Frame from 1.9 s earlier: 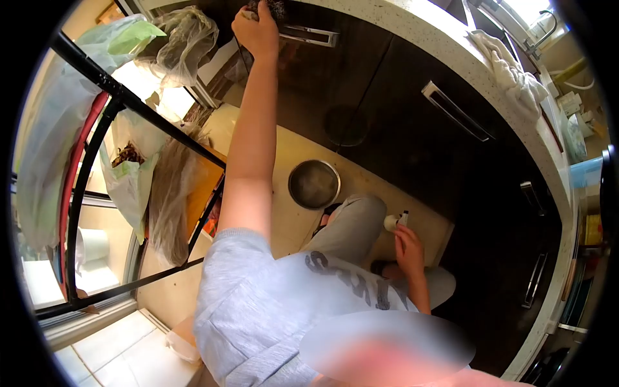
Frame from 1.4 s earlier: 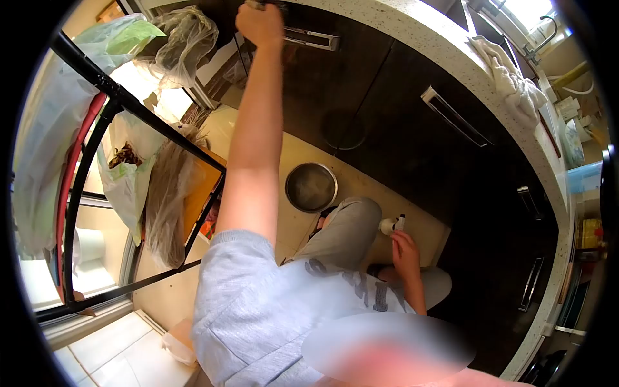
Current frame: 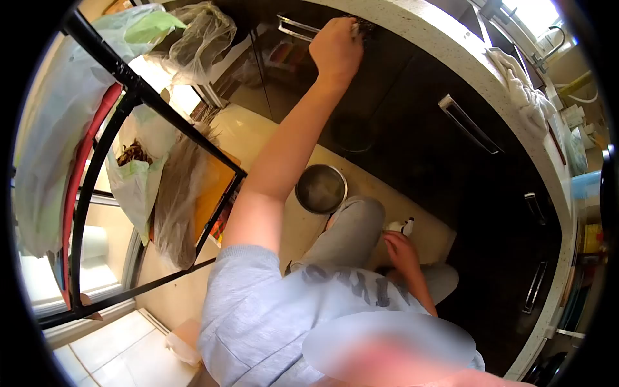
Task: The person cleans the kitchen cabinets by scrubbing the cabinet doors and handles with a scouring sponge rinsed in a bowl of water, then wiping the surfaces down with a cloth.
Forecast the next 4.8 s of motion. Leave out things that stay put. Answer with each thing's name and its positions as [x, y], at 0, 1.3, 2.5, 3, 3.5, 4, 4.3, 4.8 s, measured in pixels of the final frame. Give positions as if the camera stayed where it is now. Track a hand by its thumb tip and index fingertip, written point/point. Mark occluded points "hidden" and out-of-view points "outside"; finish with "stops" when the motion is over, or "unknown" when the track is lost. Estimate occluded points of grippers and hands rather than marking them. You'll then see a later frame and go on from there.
steel wool scouring ball: [364, 29] [354, 29] [480, 110] [497, 128] [511, 145] [523, 161] [511, 191] [489, 234]
white wiping cloth: hidden hidden [458, 78] [477, 97] [493, 115] [506, 133] [497, 171] [477, 224]
left hand: [364, 33]/[354, 24] [354, 27]/[351, 18] [464, 115]/[482, 118] [483, 131]/[495, 134] [495, 139]/[513, 147] [509, 161]/[521, 167] [460, 112]/[480, 115] [488, 233]/[490, 216]
right hand: [389, 243]/[387, 238] [389, 247]/[387, 244] [408, 266]/[407, 261] [406, 278]/[405, 273] [406, 277]/[405, 273] [408, 278]/[407, 275] [414, 275]/[413, 272] [485, 245]/[489, 234]

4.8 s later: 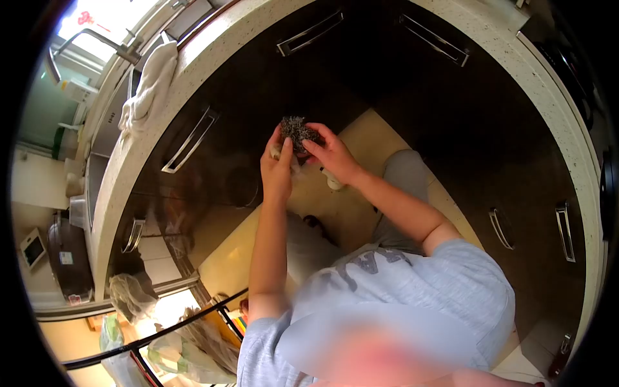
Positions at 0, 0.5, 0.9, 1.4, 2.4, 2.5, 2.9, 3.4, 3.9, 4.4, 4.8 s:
steel wool scouring ball: [298, 132] [283, 32] [289, 30] [338, 6] [425, 28] [388, 10] [430, 24] [477, 61] [484, 91] [472, 141] [334, 176]
white wiping cloth: [277, 153] [287, 184] [298, 164] [314, 157] [325, 154] [327, 153] [327, 152] [331, 148] [331, 149] [325, 151] [301, 206]
left hand: [289, 140]/[282, 125] [297, 178]/[298, 171] [308, 162]/[310, 160] [324, 154]/[325, 151] [333, 153]/[333, 149] [335, 152]/[335, 148] [333, 150]/[333, 146] [338, 145]/[338, 141] [339, 147]/[340, 143] [334, 150]/[334, 148] [332, 182]/[325, 166]
right hand: [304, 144]/[302, 128] [284, 36]/[283, 26] [295, 35]/[291, 27] [339, 3]/outside [430, 41]/[424, 24] [397, 18]/[389, 8] [429, 37]/[426, 23] [478, 72]/[475, 61] [488, 104]/[484, 90] [473, 153]/[476, 142] [338, 174]/[341, 165]

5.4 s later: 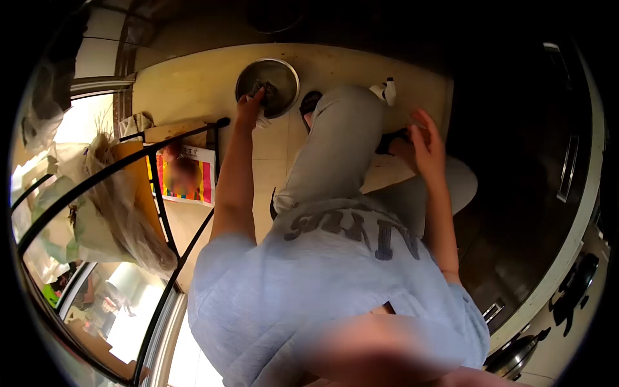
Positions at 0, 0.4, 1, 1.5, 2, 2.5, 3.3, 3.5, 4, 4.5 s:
steel wool scouring ball: [263, 92] [275, 83] stops
white wiping cloth: [262, 120] [265, 95] [272, 112] [264, 102] [260, 94] [247, 92] [235, 90] [239, 91] stops
left hand: [262, 88]/[254, 92] [266, 86]/[266, 88] [271, 109]/[265, 106] [258, 100]/[254, 100] [246, 93]/[254, 92] [229, 90]/[241, 83] [225, 79]/[230, 79] [225, 82]/[231, 78] [237, 79]/[246, 79] [238, 83]/[242, 76]
right hand: [413, 126]/[417, 109] [420, 129]/[422, 116] [420, 138]/[421, 128] [417, 138]/[418, 129] [417, 145]/[417, 135] [421, 162]/[423, 150] [425, 181]/[430, 169] [424, 183]/[430, 171] [421, 178]/[426, 165] [420, 173]/[424, 159]

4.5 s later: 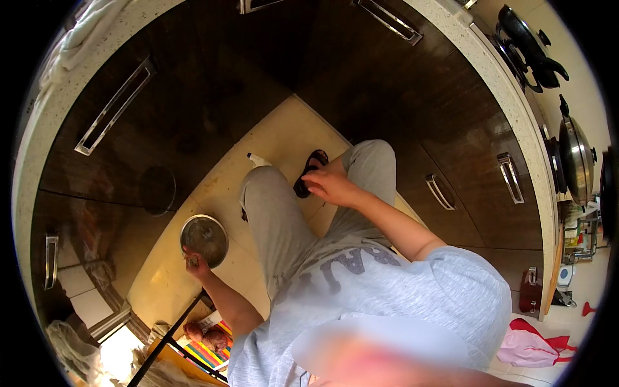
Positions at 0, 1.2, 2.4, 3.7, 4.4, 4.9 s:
white wiping cloth: [191, 257] [190, 255] [189, 251] hidden [198, 257] [284, 120]
left hand: [183, 256]/[181, 250] [181, 251]/[182, 247] [181, 248]/[180, 243] [175, 246]/[181, 252] [181, 240]/[185, 241] [280, 114]/[282, 109]
right hand: [310, 190]/[305, 178] [302, 194]/[294, 183] [303, 195]/[296, 184] [304, 196]/[296, 187] [298, 196]/[290, 186] [273, 130]/[269, 122]

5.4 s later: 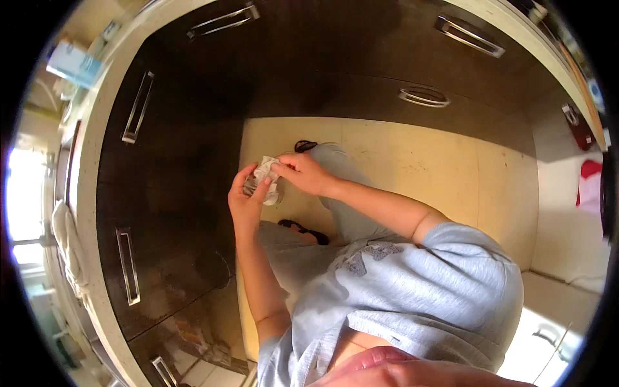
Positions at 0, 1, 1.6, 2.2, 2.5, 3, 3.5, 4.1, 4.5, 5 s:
white wiping cloth: [268, 176] [304, 173] [299, 186] [376, 122] [363, 112] [288, 132] [279, 133] [275, 112] [281, 122] [317, 19]
crumpled white wipe: [251, 184] [266, 220] [274, 203] [260, 148] [274, 135] [276, 142] [256, 138] [259, 133] [260, 129] [252, 131]
left hand: [268, 179]/[258, 166] [258, 209]/[257, 198] [287, 192]/[286, 185] [268, 141]/[269, 142] [283, 129]/[282, 130] [286, 139]/[274, 126] [267, 134]/[263, 134] [270, 124]/[267, 120] [267, 127]/[260, 124] [255, 126]/[248, 123]
right hand: [274, 165]/[281, 177] [308, 159]/[303, 160] [296, 179]/[298, 175] [373, 121]/[374, 124] [363, 111]/[366, 112] [295, 129]/[293, 130] [288, 119]/[292, 118] [285, 101]/[266, 104] [275, 124]/[281, 127] [293, 37]/[306, 18]

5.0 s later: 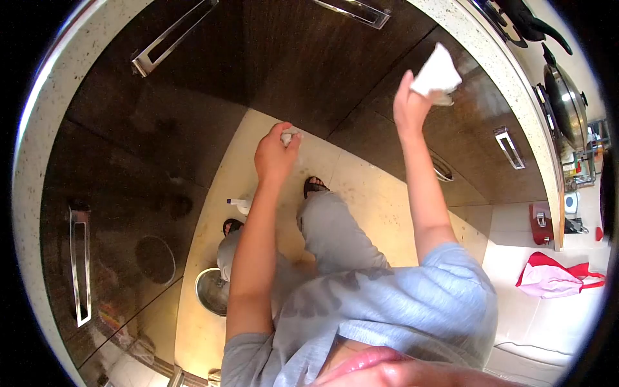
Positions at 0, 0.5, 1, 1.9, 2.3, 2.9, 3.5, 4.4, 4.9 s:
white wiping cloth: [436, 74] [382, 63] [394, 22] [396, 25] outside outside [345, 8] [376, 49] outside
left hand: [297, 135]/[287, 126] [294, 140]/[285, 131] [299, 143]/[293, 135] [291, 148]/[285, 139] [285, 145]/[280, 137] [290, 144]/[285, 135] [291, 150]/[285, 144] stops
right hand: [404, 73]/[422, 63] [373, 74]/[379, 48] [381, 21]/[385, 7] [397, 29]/[377, 11] outside [292, 3]/outside [353, 12]/outside [372, 73]/[371, 43] [294, 18]/outside

